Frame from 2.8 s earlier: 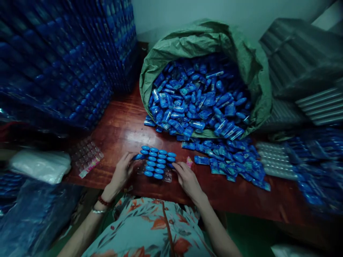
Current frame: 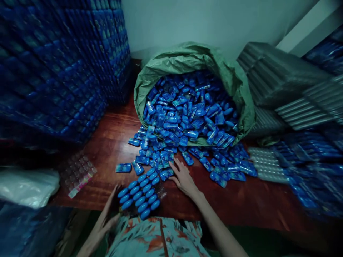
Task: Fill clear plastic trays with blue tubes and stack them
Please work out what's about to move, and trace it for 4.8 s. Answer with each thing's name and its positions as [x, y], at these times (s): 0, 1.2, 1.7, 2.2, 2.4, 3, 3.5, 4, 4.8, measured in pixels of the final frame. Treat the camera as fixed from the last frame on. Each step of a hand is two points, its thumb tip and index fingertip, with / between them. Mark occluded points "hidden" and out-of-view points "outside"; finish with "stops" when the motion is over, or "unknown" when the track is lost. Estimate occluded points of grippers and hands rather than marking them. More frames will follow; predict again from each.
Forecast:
clear plastic tray: [141, 194] [166, 185] [166, 185] [166, 185] [165, 182] [165, 173] stops
blue tube: hidden hidden [131, 175] [147, 184] [148, 181] hidden hidden hidden hidden
blue tube: hidden [188, 160] [195, 175] [184, 189] [181, 188] [177, 179] stops
blue tube: hidden hidden hidden hidden hidden [142, 163] [142, 160] [148, 179] [149, 178]
blue tube: hidden hidden hidden hidden hidden hidden [234, 174] [206, 168] [178, 183]
left hand: [119, 211]/[116, 188] [141, 146]/[136, 141] [132, 178]/[128, 171] [142, 189]/[150, 182] [144, 187]/[150, 182] [138, 167]/[142, 160] [138, 162]/[138, 158] [144, 180]/[148, 176] [148, 181]/[151, 175]
right hand: [171, 177]/[169, 162] [188, 160]/[193, 156] [194, 176]/[195, 175] [189, 192]/[185, 187] [186, 192]/[179, 187] [180, 181]/[177, 174] [228, 176]/[227, 174] [201, 169]/[203, 163] [183, 185]/[174, 182]

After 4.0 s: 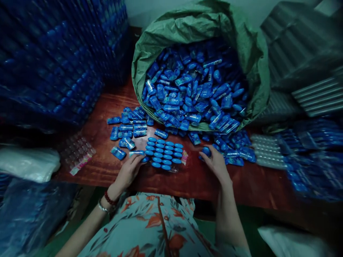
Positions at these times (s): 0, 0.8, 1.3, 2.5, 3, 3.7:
blue tube: [205, 151] [176, 164] stops
blue tube: [136, 153] [136, 153] [141, 151] [147, 166] [146, 160] [147, 163]
blue tube: hidden hidden [210, 148] [175, 171] [174, 168] [173, 168]
left hand: [142, 161]/[146, 157] [146, 162]/[150, 157] [136, 153]/[141, 143] [140, 168]/[148, 162] [144, 160]/[146, 160] [143, 165]/[145, 165]
right hand: [200, 152]/[202, 146] [181, 167]/[172, 163] [203, 145]/[201, 144] [183, 176]/[173, 169] [179, 173]/[170, 167] [178, 173]/[169, 167]

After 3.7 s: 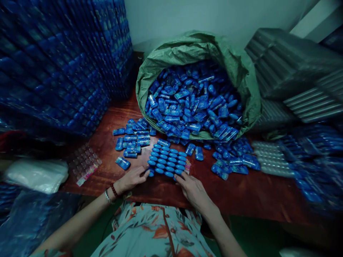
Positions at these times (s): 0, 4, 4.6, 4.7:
clear plastic tray: [84, 162] [84, 162] [81, 165] [90, 167]
left hand: [146, 174]/[149, 175] [127, 144]/[126, 135] [97, 168]/[91, 162] [103, 176]/[99, 168]
right hand: [181, 182]/[172, 177] [170, 167]/[164, 165] [199, 163]/[196, 158] [198, 170]/[194, 165]

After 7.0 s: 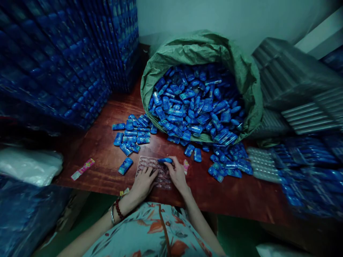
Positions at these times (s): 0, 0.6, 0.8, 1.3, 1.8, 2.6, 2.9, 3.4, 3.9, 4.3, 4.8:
blue tube: [144, 141] [144, 141] [144, 142] [151, 158] [153, 157] [154, 156] [154, 156] [155, 157] [157, 159] stops
blue tube: hidden hidden hidden hidden hidden hidden hidden hidden [196, 157] [196, 157] [174, 155]
left hand: [154, 180]/[158, 170] [146, 154]/[147, 151] [141, 142]/[143, 138] [148, 160]/[151, 156] [149, 157]/[152, 157] [150, 158]/[155, 158] [151, 154]/[156, 155] [152, 158]/[156, 158] [150, 133]/[149, 122] [151, 138]/[152, 133] [147, 136]/[147, 135]
right hand: [167, 162]/[166, 159] [163, 163]/[163, 162] [162, 163]/[162, 161] [163, 163]/[161, 159] [163, 161]/[161, 159] [160, 160]/[160, 158] [164, 159]/[162, 158] [161, 161]/[160, 157] [214, 155]/[220, 151] [183, 155]/[184, 149] [173, 147]/[174, 145]

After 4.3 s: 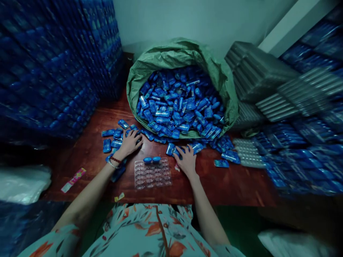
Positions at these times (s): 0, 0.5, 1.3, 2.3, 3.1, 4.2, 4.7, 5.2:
blue tube: hidden [131, 134] [129, 152] [147, 162] [148, 162] [146, 156] stops
blue tube: [170, 149] [159, 151] [164, 165] [154, 163] [156, 161] [155, 158] stops
blue tube: hidden hidden hidden hidden hidden [128, 150] [132, 147] [143, 165]
blue tube: hidden hidden [174, 156] [174, 156] [174, 156] [172, 155] [170, 156] [168, 170]
left hand: [142, 141]/[143, 136] [138, 139]/[138, 139] [131, 158]/[128, 150] [146, 173]/[152, 168] [149, 169]/[153, 164] [129, 150]/[121, 145] [131, 149]/[131, 148] [139, 167]/[141, 164]
right hand: [175, 154]/[176, 147] [164, 147]/[165, 145] [169, 172]/[169, 168] [156, 171]/[151, 167] [158, 168]/[152, 161] [170, 158]/[174, 150] [176, 164]/[171, 155] [173, 174]/[174, 168]

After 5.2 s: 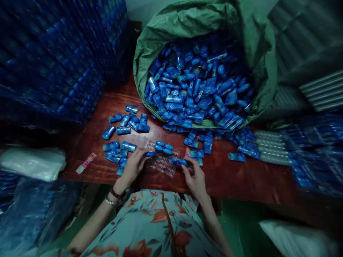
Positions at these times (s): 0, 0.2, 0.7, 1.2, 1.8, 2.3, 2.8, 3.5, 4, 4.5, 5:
blue tube: [178, 161] [170, 157] [164, 155] stops
blue tube: [129, 146] [129, 146] [129, 146] [129, 146] [147, 159] [152, 159] [154, 157] stops
blue tube: [197, 162] [197, 162] [197, 162] [195, 162] [174, 162] [165, 162] [164, 157] stops
blue tube: hidden hidden hidden hidden hidden hidden hidden [115, 155] [120, 154] [132, 155] [154, 162]
blue tube: [197, 153] [197, 153] [197, 153] [197, 153] [197, 153] [197, 153] [197, 153] [195, 153] [193, 160] [170, 160] [163, 163]
left hand: [147, 156]/[149, 152] [148, 155]/[155, 151] [154, 161]/[162, 157] [128, 145]/[123, 140] [142, 162]/[147, 156] [147, 162]/[154, 157] [150, 162]/[160, 155] [118, 153]/[110, 151] [131, 148]/[121, 144] [128, 156]/[131, 153] [149, 166]/[155, 162]
right hand: [183, 165]/[184, 159] [178, 163]/[172, 156] [164, 161]/[158, 156] [198, 165]/[199, 158] [179, 166]/[177, 159] [173, 165]/[165, 159] [168, 163]/[161, 161] [195, 156]/[194, 150] [193, 162]/[195, 159] [173, 162]/[169, 158] [168, 168]/[160, 164]

